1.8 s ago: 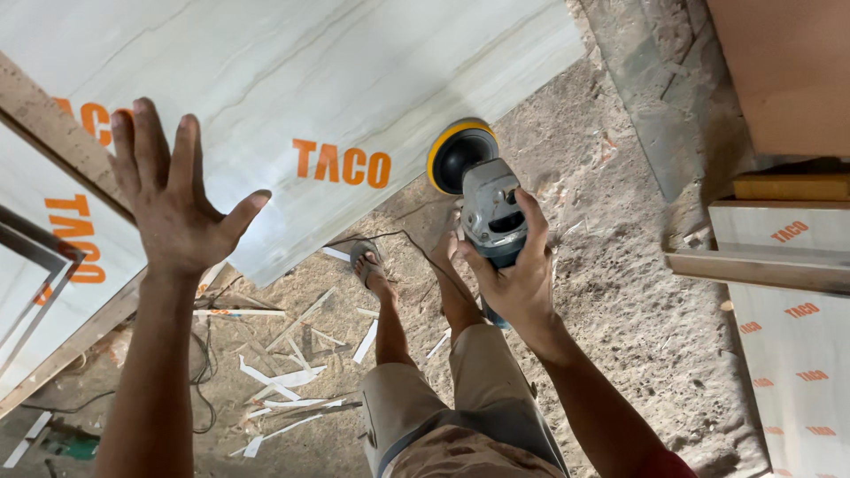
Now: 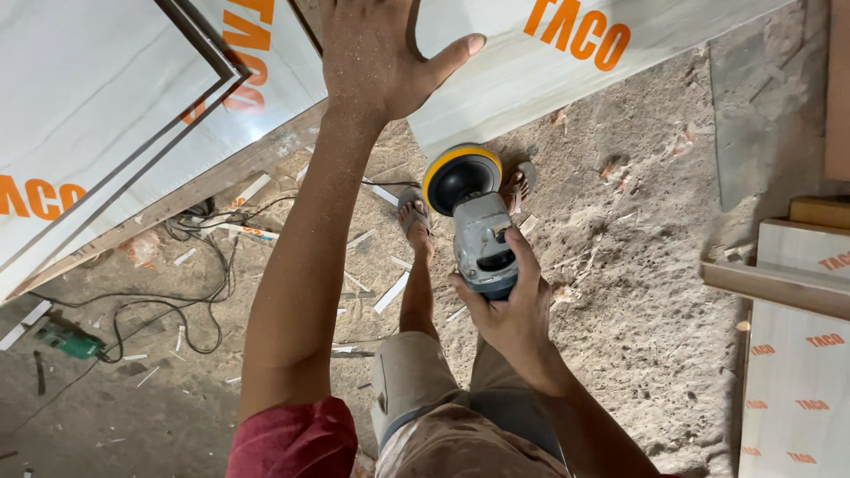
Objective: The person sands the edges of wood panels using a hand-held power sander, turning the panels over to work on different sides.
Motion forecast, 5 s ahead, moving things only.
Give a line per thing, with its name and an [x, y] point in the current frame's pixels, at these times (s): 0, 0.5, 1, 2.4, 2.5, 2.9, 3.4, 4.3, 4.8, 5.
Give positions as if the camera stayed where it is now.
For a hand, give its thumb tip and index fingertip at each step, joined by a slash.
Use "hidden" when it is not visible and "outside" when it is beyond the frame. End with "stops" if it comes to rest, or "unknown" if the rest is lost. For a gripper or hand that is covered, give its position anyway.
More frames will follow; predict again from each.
power sander with yellow pad: [482, 236] [493, 238] [487, 237] [674, 148] [691, 139] outside outside [504, 240] [485, 236] [486, 238]
square pale laminated TACO wood panel: hidden hidden [547, 40] outside outside outside outside [554, 43] [544, 39] [553, 37]
right hand: [452, 283]/[513, 234] [458, 281]/[525, 235] [454, 283]/[517, 233] [640, 197]/[703, 147] [656, 188]/[718, 136] outside [814, 160]/outside [474, 290]/[539, 235] [453, 282]/[520, 230] [456, 284]/[519, 232]

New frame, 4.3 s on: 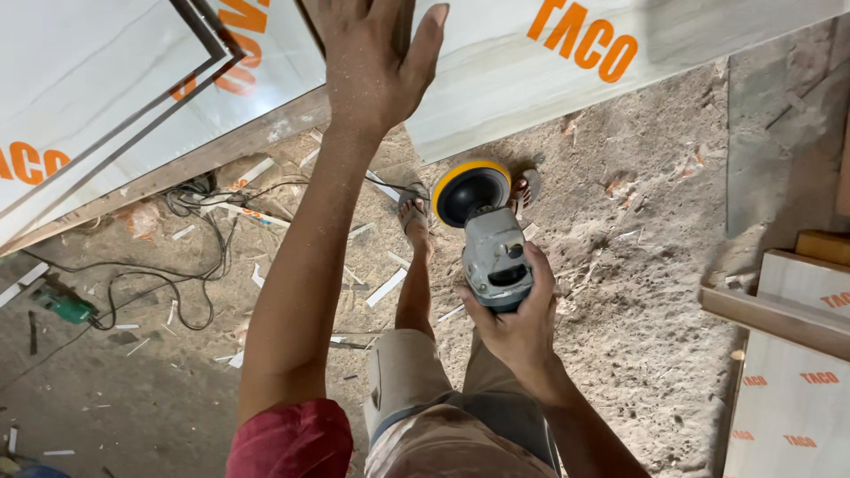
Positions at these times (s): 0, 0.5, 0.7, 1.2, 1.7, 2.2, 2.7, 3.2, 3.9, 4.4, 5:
power sander with yellow pad: [494, 250] [475, 243] [475, 245] [603, 181] outside outside outside outside outside [754, 323] [747, 143]
square pale laminated TACO wood panel: [558, 53] [548, 48] [558, 46] outside outside outside hidden hidden outside outside outside
left hand: [437, 8]/[399, 33] [437, 6]/[411, 1] [441, 6]/outside [447, 10]/outside [489, 1]/outside [604, 60]/outside unknown
right hand: [459, 296]/[529, 248] [438, 286]/[509, 241] [441, 289]/[509, 242] [562, 226]/[639, 178] outside outside outside outside outside outside/[824, 292] outside/[782, 137]

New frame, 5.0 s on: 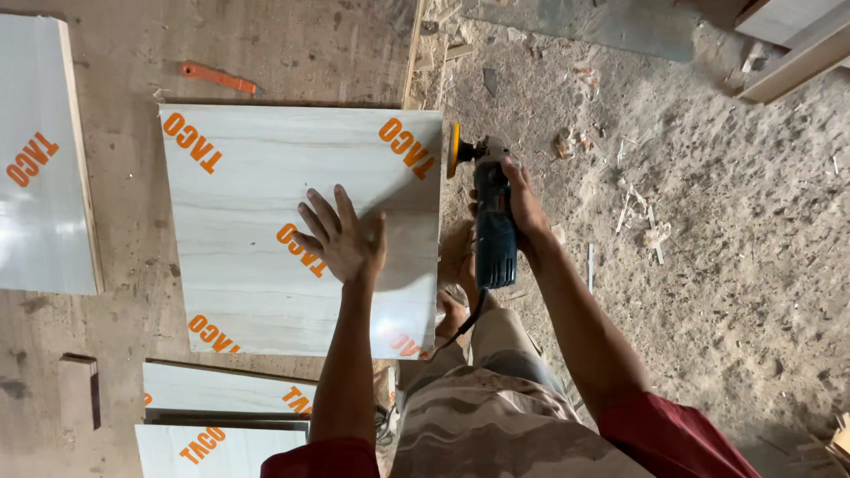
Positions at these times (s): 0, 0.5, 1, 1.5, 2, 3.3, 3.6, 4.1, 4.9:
power sander with yellow pad: [491, 206] [485, 193] [484, 189] [482, 273] [478, 370] [539, 382] [529, 408] [480, 411] [482, 336]
square pale laminated TACO wood panel: [305, 228] [303, 227] [303, 225] [301, 222] [296, 230] [306, 254] [307, 255] [306, 260] [301, 242]
left hand: [380, 219]/[338, 188] [380, 218]/[336, 187] [380, 220]/[338, 189] [381, 217]/[338, 189] [381, 206]/[335, 185] [438, 354]/[425, 312] [436, 358]/[426, 314] [384, 293]/[343, 268] [385, 291]/[342, 265]
right hand: [502, 152]/[513, 163] [491, 142]/[495, 145] [486, 131]/[499, 135] [473, 220]/[482, 211] [483, 331]/[484, 312] [554, 347]/[555, 335] [521, 365]/[538, 348] [484, 372]/[483, 366] [481, 300]/[481, 299]

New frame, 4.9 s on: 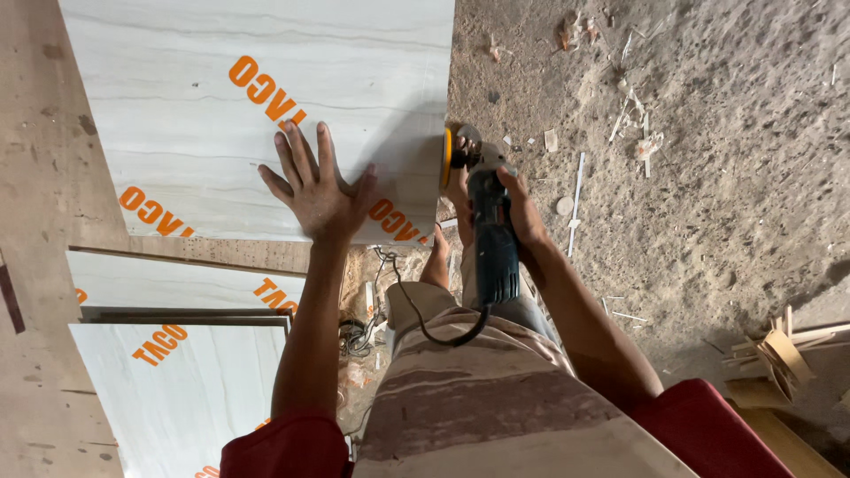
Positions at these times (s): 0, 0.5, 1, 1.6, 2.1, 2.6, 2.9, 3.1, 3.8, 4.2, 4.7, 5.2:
power sander with yellow pad: [490, 219] [504, 145] [483, 288] [485, 266] [581, 232] [664, 80] [663, 64] [644, 93] [611, 229] [627, 208] [603, 201] [588, 167]
square pale laminated TACO wood panel: [263, 96] [267, 95] [270, 121] [275, 131] [275, 84] [224, 94] [141, 72] outside outside [296, 135] [278, 67] [276, 51]
left hand: [374, 165]/[320, 125] [375, 177]/[327, 129] [376, 163]/[321, 126] [375, 167]/[323, 132] [373, 232]/[345, 250] [338, 232]/[301, 225] [189, 250]/[80, 221] outside outside [233, 300]/[258, 253] [217, 235]/[230, 182] [355, 68]/[294, 25]
right hand: [495, 173]/[489, 180] [514, 88]/[500, 104] [489, 241]/[465, 257] [493, 227]/[493, 237] [607, 184]/[569, 198] [709, 1]/[655, 37] outside/[651, 19] [701, 19]/[640, 45] [669, 200]/[626, 196] [681, 163]/[646, 159] [644, 153]/[612, 160] [629, 110]/[586, 128]

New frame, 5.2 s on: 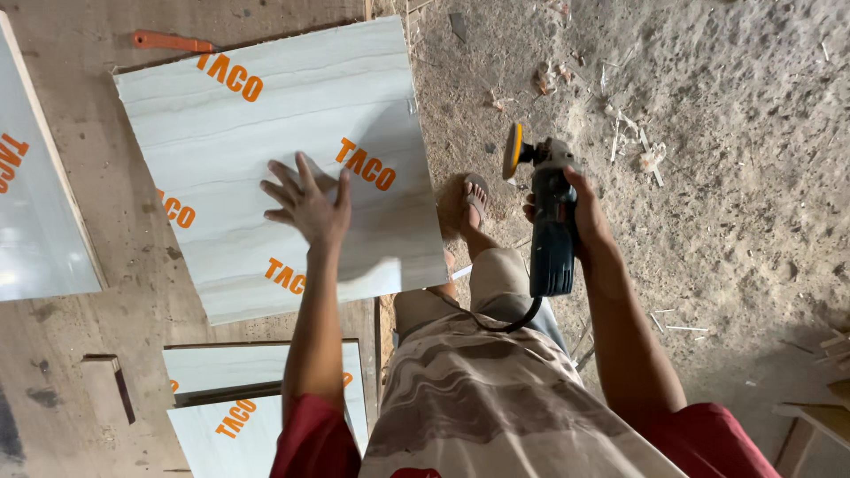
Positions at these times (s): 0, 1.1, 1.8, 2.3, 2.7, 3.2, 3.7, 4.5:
power sander with yellow pad: [551, 212] [467, 93] [477, 147] [486, 202] [494, 261] [504, 312] [508, 314] [503, 301]
square pale laminated TACO wood panel: [290, 173] [286, 169] [287, 165] [281, 159] [278, 156] [284, 175] [283, 185] [289, 187]
left hand: [347, 174]/[298, 155] [346, 131]/[292, 125] [346, 140]/[294, 121] [344, 130]/[291, 122] stops
right hand: [569, 163]/[543, 180] [466, 31]/[470, 47] [471, 80]/[472, 83] [483, 157]/[482, 150] [491, 216]/[488, 204] [500, 268]/[497, 251] [509, 272]/[507, 272] [500, 256]/[495, 252]

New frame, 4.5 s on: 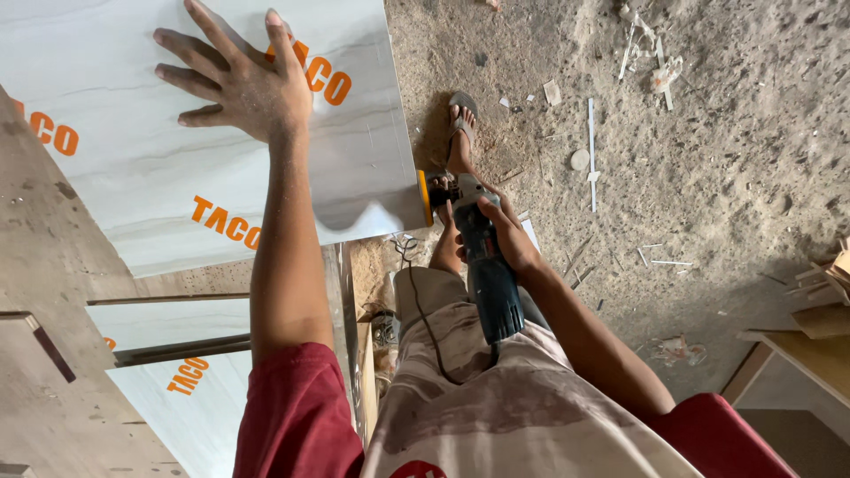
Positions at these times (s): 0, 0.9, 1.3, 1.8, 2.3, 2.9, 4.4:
power sander with yellow pad: [483, 255] outside outside [459, 61] [485, 242] [490, 240] outside
square pale laminated TACO wood panel: [212, 106] [190, 50] [193, 44] [191, 46] [215, 91] [224, 118] [72, 188]
left hand: [268, 13]/[183, 10] [277, 26]/[193, 5] [275, 24]/[190, 2] [275, 18]/[187, 5] [270, 11]/[188, 7] [310, 74]/[246, 56] [164, 255]/[152, 172]
right hand: [482, 200]/[477, 194] outside outside outside [484, 190]/[482, 170] [490, 195]/[489, 196] outside

